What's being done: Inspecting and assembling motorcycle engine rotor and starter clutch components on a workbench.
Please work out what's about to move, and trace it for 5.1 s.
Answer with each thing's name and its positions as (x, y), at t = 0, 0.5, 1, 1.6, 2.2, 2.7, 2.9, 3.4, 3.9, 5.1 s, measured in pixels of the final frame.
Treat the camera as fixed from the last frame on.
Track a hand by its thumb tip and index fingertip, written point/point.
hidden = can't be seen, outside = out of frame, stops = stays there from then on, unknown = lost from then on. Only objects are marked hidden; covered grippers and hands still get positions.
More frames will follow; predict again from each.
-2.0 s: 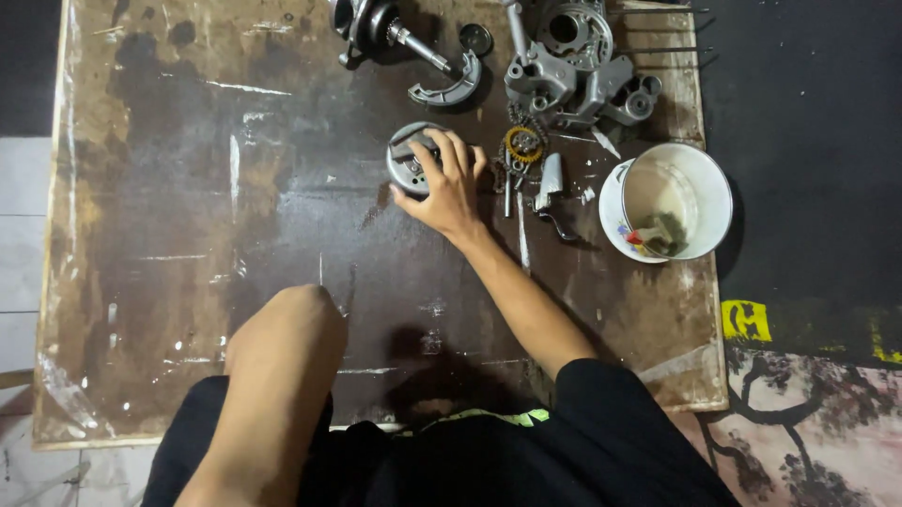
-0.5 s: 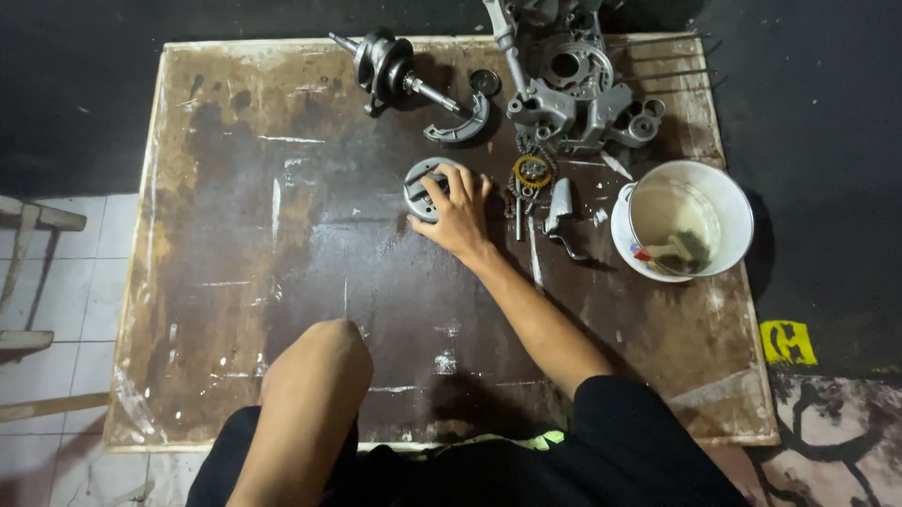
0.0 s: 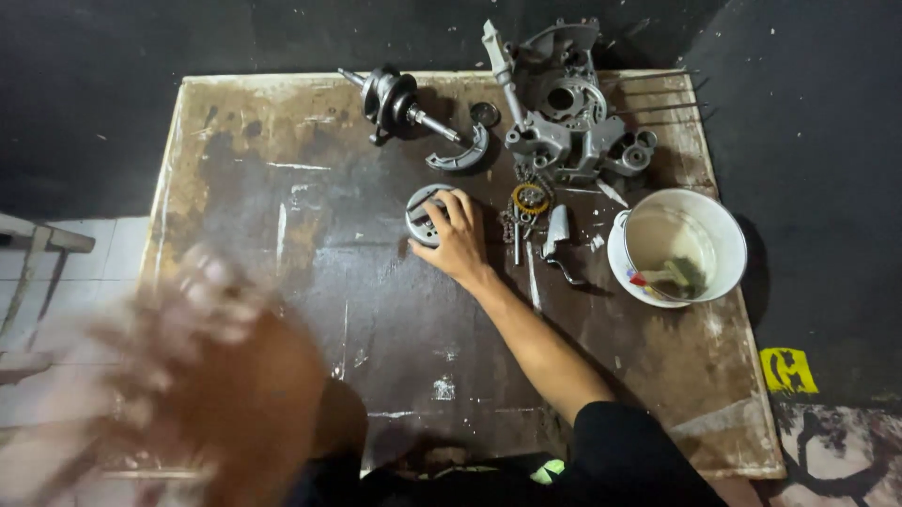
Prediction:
small folded dark sandpaper piece: (424, 211) (425, 210) (429, 214) (443, 206) (413, 221) (438, 206) (428, 211) (422, 227) (429, 206) (432, 211)
left hand: (313, 209)/(329, 179) (390, 201)/(393, 211) (409, 210)/(414, 207) (414, 212)/(422, 198) (399, 208)/(420, 203) (400, 208)/(420, 202) (399, 209)/(422, 201) (397, 210)/(419, 202) (409, 217)/(419, 202) (408, 219)/(417, 205)
right hand: (412, 246)/(423, 206) (416, 232)/(427, 202) (420, 226)/(430, 199) (427, 221)/(448, 192) (413, 238)/(424, 205) (414, 235)/(434, 199) (413, 239)/(428, 204) (419, 245)/(426, 210) (420, 241)/(433, 196) (419, 242)/(443, 208)

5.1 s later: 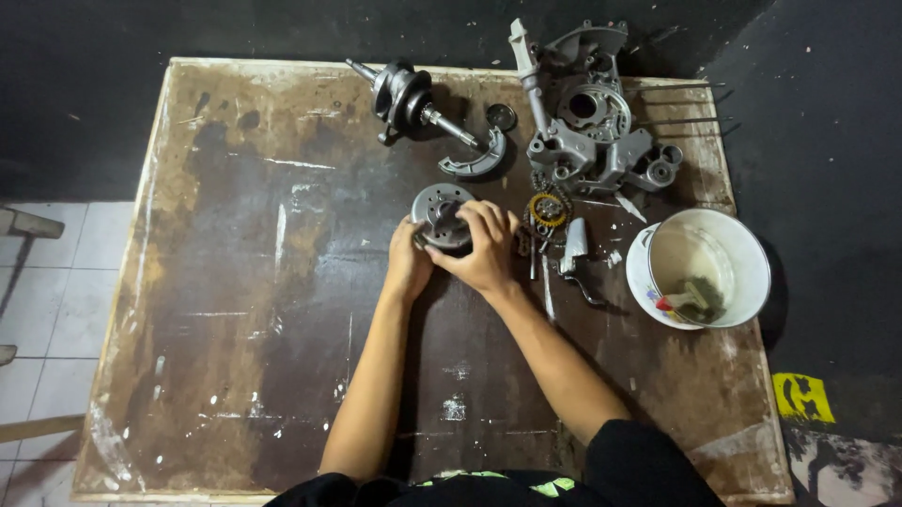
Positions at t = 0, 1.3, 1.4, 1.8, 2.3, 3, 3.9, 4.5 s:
small folded dark sandpaper piece: (447, 215) (438, 244) (441, 235) (454, 231) (451, 232) (456, 228) (450, 231) (449, 232)
right hand: (432, 247)/(458, 213) (426, 256)/(447, 228) (428, 254)/(449, 225) (439, 243)/(455, 224) (447, 235)/(457, 223) (452, 228)/(457, 222) (450, 231)/(456, 221) (446, 240)/(449, 225)

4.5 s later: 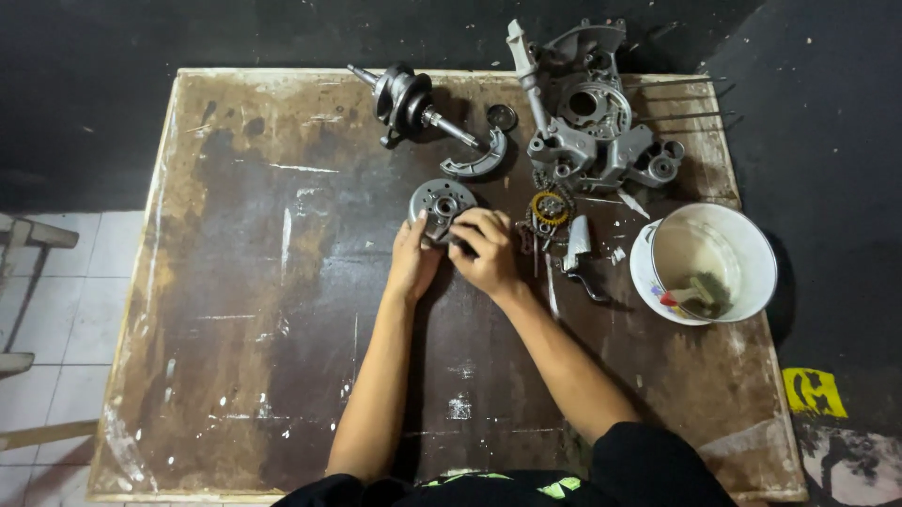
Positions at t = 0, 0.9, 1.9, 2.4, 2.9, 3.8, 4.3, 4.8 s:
right hand: (448, 242)/(452, 227) (457, 234)/(456, 222) stops

